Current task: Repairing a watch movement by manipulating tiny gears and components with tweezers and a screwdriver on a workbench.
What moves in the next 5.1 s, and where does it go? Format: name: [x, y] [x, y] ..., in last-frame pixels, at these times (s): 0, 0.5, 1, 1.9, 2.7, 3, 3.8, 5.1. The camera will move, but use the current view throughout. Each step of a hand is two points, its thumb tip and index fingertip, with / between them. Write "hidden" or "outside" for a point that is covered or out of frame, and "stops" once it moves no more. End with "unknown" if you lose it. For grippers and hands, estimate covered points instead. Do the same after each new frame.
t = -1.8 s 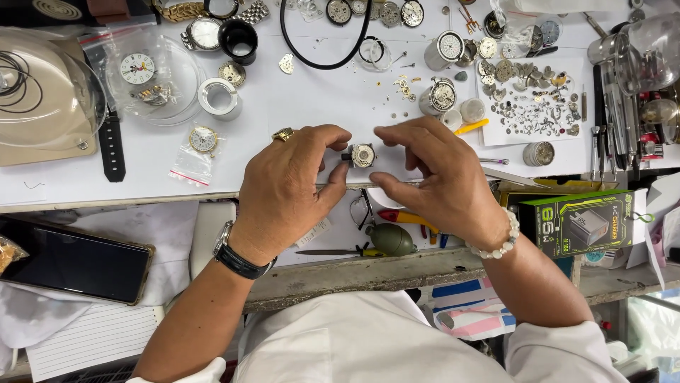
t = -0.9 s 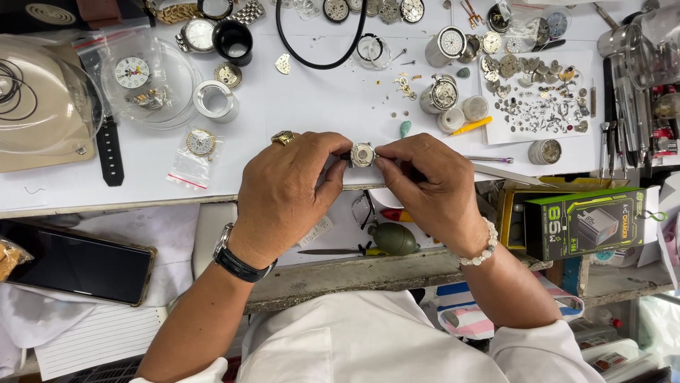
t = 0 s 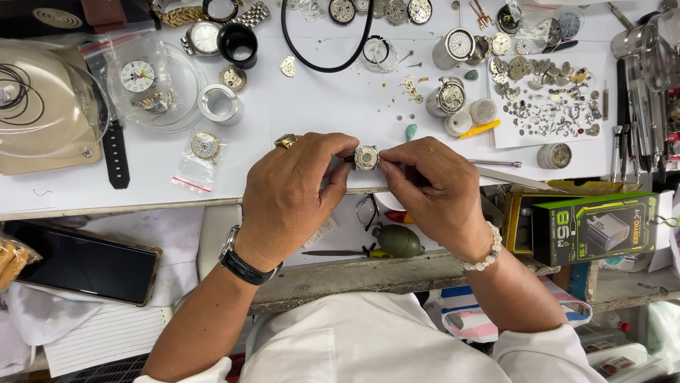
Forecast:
purple-topped precision screwdriver: [492, 163] [492, 163] [492, 163] hidden [428, 255] [414, 250] [401, 176] [351, 179]
steel tweezers: [516, 180] [516, 180] [516, 180] [494, 170] hidden hidden hidden hidden
left hand: [341, 162]/[349, 144] [338, 162]/[339, 153] [341, 157]/[337, 162] [352, 183]/[356, 132] [407, 274]/[397, 222] [386, 258]/[364, 254] [381, 193]/[351, 130] [358, 170]/[352, 128]
right hand: [385, 164]/[383, 161] [373, 176]/[383, 125] [372, 175]/[380, 137] [491, 149]/[495, 153] [433, 257]/[434, 257] [419, 256]/[415, 246] [412, 176]/[448, 154] [381, 173]/[372, 166]

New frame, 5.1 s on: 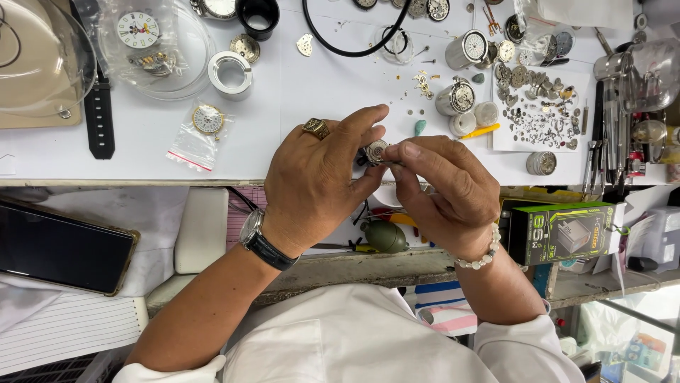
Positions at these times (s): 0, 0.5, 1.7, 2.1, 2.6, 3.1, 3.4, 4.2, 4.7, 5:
purple-topped precision screwdriver: [391, 163] [390, 163] [398, 162] [395, 164] [423, 159] [428, 161] [419, 149] [414, 152] [402, 156] [395, 157]
left hand: [376, 158]/[381, 113] [375, 158]/[380, 114] [379, 155]/[379, 103] [378, 157]/[378, 102] [379, 156]/[380, 101] [386, 165]/[378, 91] [382, 165]/[378, 99] [381, 165]/[380, 110] stops
right hand: [406, 162]/[407, 153] [402, 166]/[417, 153] [414, 161]/[417, 144] [403, 167]/[414, 152] [435, 159]/[466, 141] [434, 162]/[467, 147] [426, 150]/[450, 137] [425, 152]/[447, 143] [409, 157]/[427, 149] [400, 154]/[423, 149]

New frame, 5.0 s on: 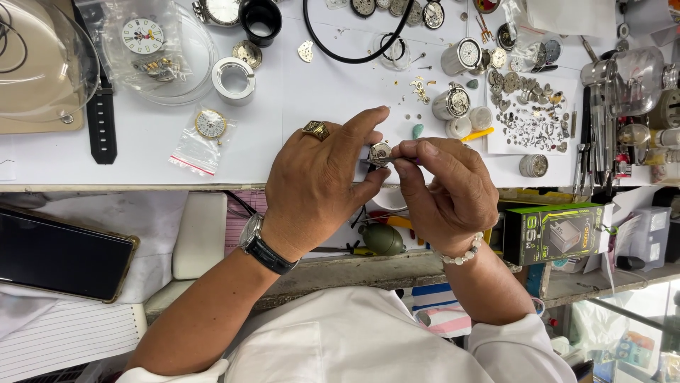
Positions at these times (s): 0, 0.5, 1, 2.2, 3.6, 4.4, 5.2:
watch movement in small holder: [379, 154] [378, 153] [377, 155] [379, 155] [385, 152] [391, 124] [395, 102]
purple-topped precision screwdriver: [397, 160] [386, 160] [386, 159] [399, 159] [420, 149] [496, 174] [495, 178]
left hand: [383, 164]/[381, 115] [379, 163]/[381, 113] [377, 160]/[380, 111] [379, 158]/[381, 110] [387, 162]/[386, 105] [369, 142]/[390, 75] [377, 129]/[374, 32]
right hand: [402, 157]/[425, 151] [399, 158]/[418, 155] [401, 157]/[413, 149] [410, 154]/[425, 144] [429, 146]/[449, 140] [487, 178]/[519, 162] [488, 181]/[514, 168]

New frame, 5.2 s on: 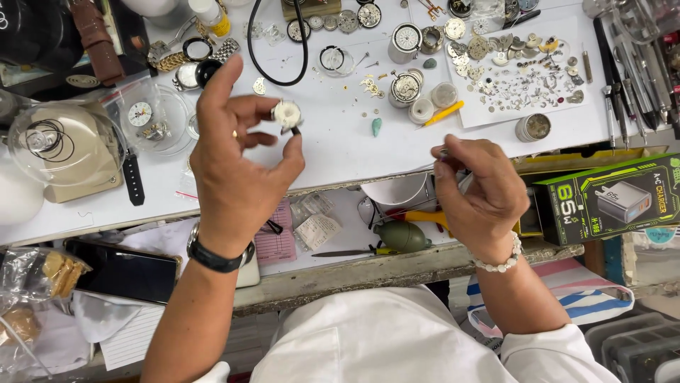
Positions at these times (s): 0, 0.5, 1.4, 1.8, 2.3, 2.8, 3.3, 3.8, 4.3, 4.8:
watch movement in small holder: [287, 114] [336, 152] [327, 149] stops
purple-topped precision screwdriver: [442, 155] [428, 156] [357, 145] [341, 144] [357, 139] [352, 140] [354, 142] [349, 143] [350, 144] [344, 146]
left hand: [298, 138]/[237, 68] [332, 180]/[304, 96] [340, 158]/[292, 105] [332, 155]/[292, 106] stops
right hand: [442, 160]/[452, 142] [431, 156]/[446, 139] [363, 149]/[371, 132] [345, 151]/[345, 132] [365, 142]/[369, 119] [355, 142]/[354, 123] [355, 144]/[359, 125] [349, 145]/[354, 130] [348, 143]/[354, 136] [347, 143]/[349, 135]

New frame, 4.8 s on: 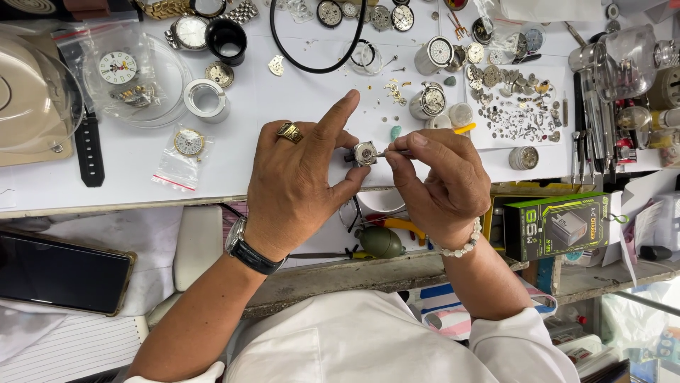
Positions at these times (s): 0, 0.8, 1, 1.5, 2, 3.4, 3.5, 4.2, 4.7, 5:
purple-topped precision screwdriver: [397, 153] [390, 153] [388, 154] [394, 152] [394, 150] [461, 144] stops
steel tweezers: hidden hidden hidden hidden hidden hidden [429, 256] [443, 206] [431, 217] [430, 216]
left hand: [359, 157]/[352, 101] [362, 157]/[353, 101] [361, 156]/[350, 101] [361, 158]/[353, 103] [359, 155]/[354, 102] [369, 164]/[362, 104] [368, 166]/[362, 106] [374, 162]/[366, 105] stops
right hand: [393, 149]/[416, 144] [394, 154]/[411, 145] [390, 155]/[408, 147] [393, 154]/[411, 138] [406, 150]/[412, 133] [406, 235]/[400, 228] [413, 254]/[408, 242] [427, 197]/[440, 189] [416, 203]/[416, 201] [413, 203]/[414, 201]

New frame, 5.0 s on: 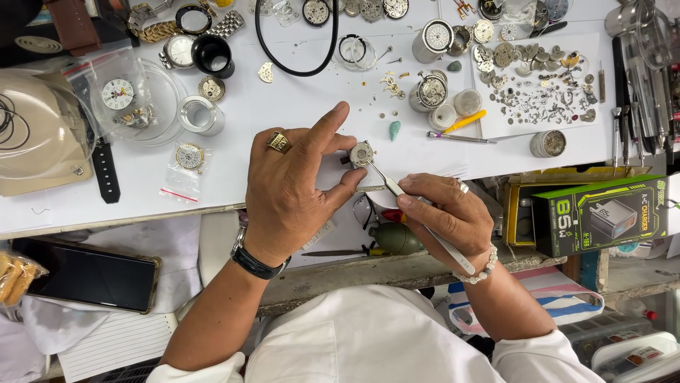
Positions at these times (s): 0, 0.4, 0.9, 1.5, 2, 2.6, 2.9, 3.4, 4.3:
steel tweezers: [424, 218] [424, 218] [426, 217] [415, 223] [436, 212] [443, 207] [443, 207] [442, 209] [432, 219]
right hand: [407, 204]/[404, 203] [407, 204]/[404, 203] [411, 201]/[406, 201] [401, 208]/[399, 209] [411, 197]/[413, 193] [414, 195]/[417, 187] [412, 194]/[415, 186] [413, 194]/[413, 186] [410, 204]/[408, 200]

